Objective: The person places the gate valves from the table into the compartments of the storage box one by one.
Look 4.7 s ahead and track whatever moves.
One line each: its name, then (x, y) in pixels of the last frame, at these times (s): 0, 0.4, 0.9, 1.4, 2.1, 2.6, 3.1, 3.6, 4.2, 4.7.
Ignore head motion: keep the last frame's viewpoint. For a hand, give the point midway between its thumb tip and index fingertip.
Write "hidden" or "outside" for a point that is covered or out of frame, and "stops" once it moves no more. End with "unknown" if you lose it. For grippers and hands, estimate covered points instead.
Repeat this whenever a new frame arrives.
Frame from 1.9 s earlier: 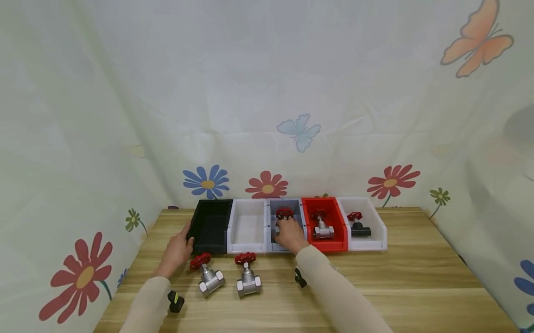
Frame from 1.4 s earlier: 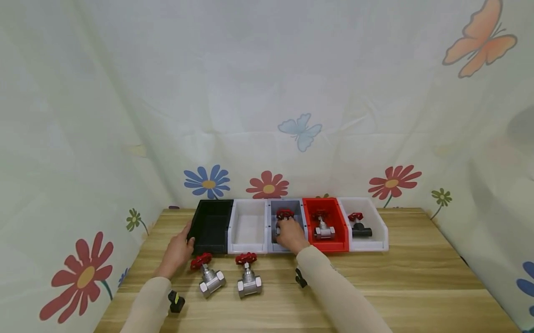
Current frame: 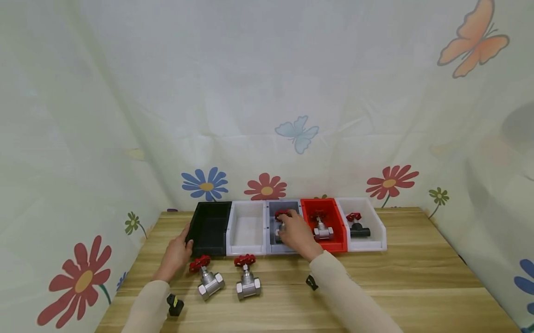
right hand: (273, 223) (281, 219) (304, 216) (331, 216) (362, 214) (370, 219) (371, 222) stops

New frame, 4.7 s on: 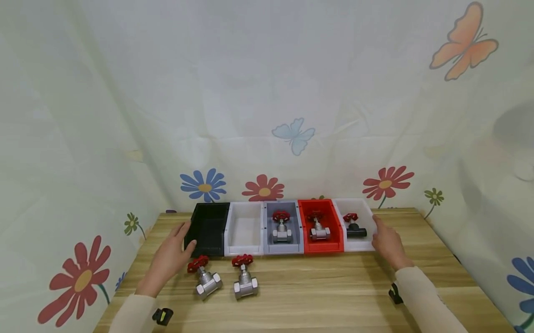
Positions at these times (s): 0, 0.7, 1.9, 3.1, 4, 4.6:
left hand: (190, 229) (208, 232) (246, 266) (248, 279) (249, 284) (249, 284)

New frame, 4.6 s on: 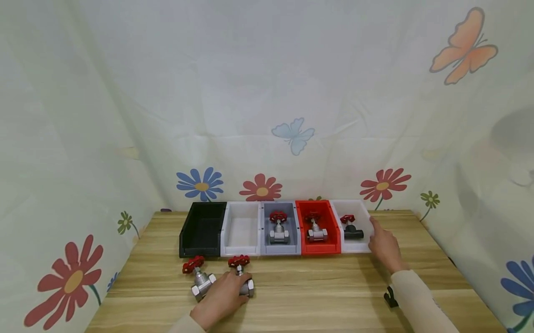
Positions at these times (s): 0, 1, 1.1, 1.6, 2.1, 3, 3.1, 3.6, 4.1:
silver gate valve with red handwheel: (241, 277) (241, 269) (240, 266) (237, 250) (238, 232) (241, 219) (242, 220) stops
left hand: (246, 286) (242, 280) (241, 277) (238, 260) (240, 244) (242, 230) stops

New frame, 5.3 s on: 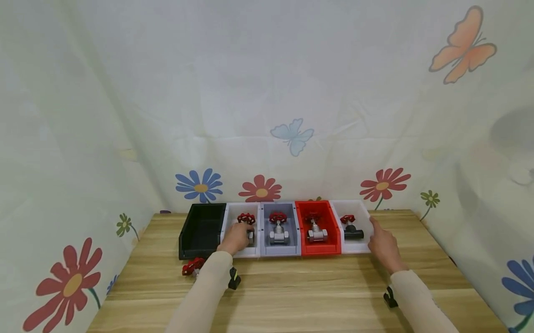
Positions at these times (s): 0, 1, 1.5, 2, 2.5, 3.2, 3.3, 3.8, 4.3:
left hand: (246, 232) (246, 231) (249, 230) (250, 228) (248, 231) (232, 244) (231, 245) (225, 256) (219, 266)

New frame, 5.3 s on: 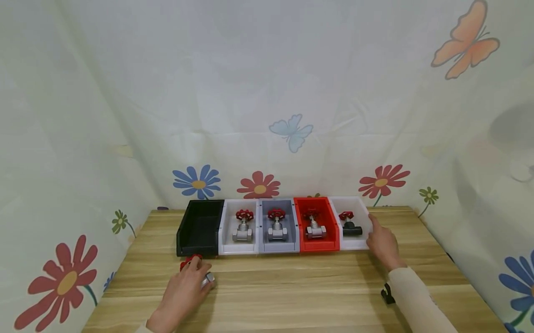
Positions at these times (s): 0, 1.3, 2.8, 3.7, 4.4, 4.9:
silver gate valve with red handwheel: (197, 276) (198, 274) (194, 275) (184, 260) (185, 249) (189, 236)
left hand: (209, 274) (208, 279) (199, 278) (184, 265) (187, 255) (191, 242)

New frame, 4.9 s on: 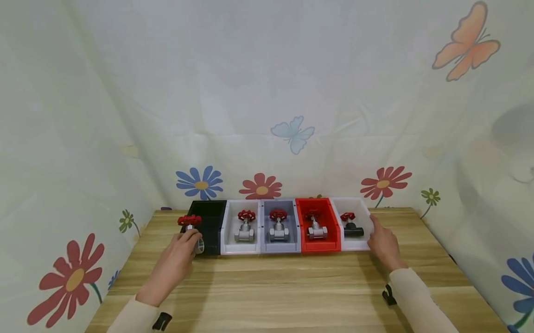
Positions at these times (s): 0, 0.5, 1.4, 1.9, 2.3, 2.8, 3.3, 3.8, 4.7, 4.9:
silver gate valve with red handwheel: (191, 236) (194, 226) (198, 217) (200, 217) (202, 218) (203, 222) (205, 224) stops
left hand: (194, 242) (196, 233) (198, 225) (201, 223) (203, 223) (206, 227) (207, 229) stops

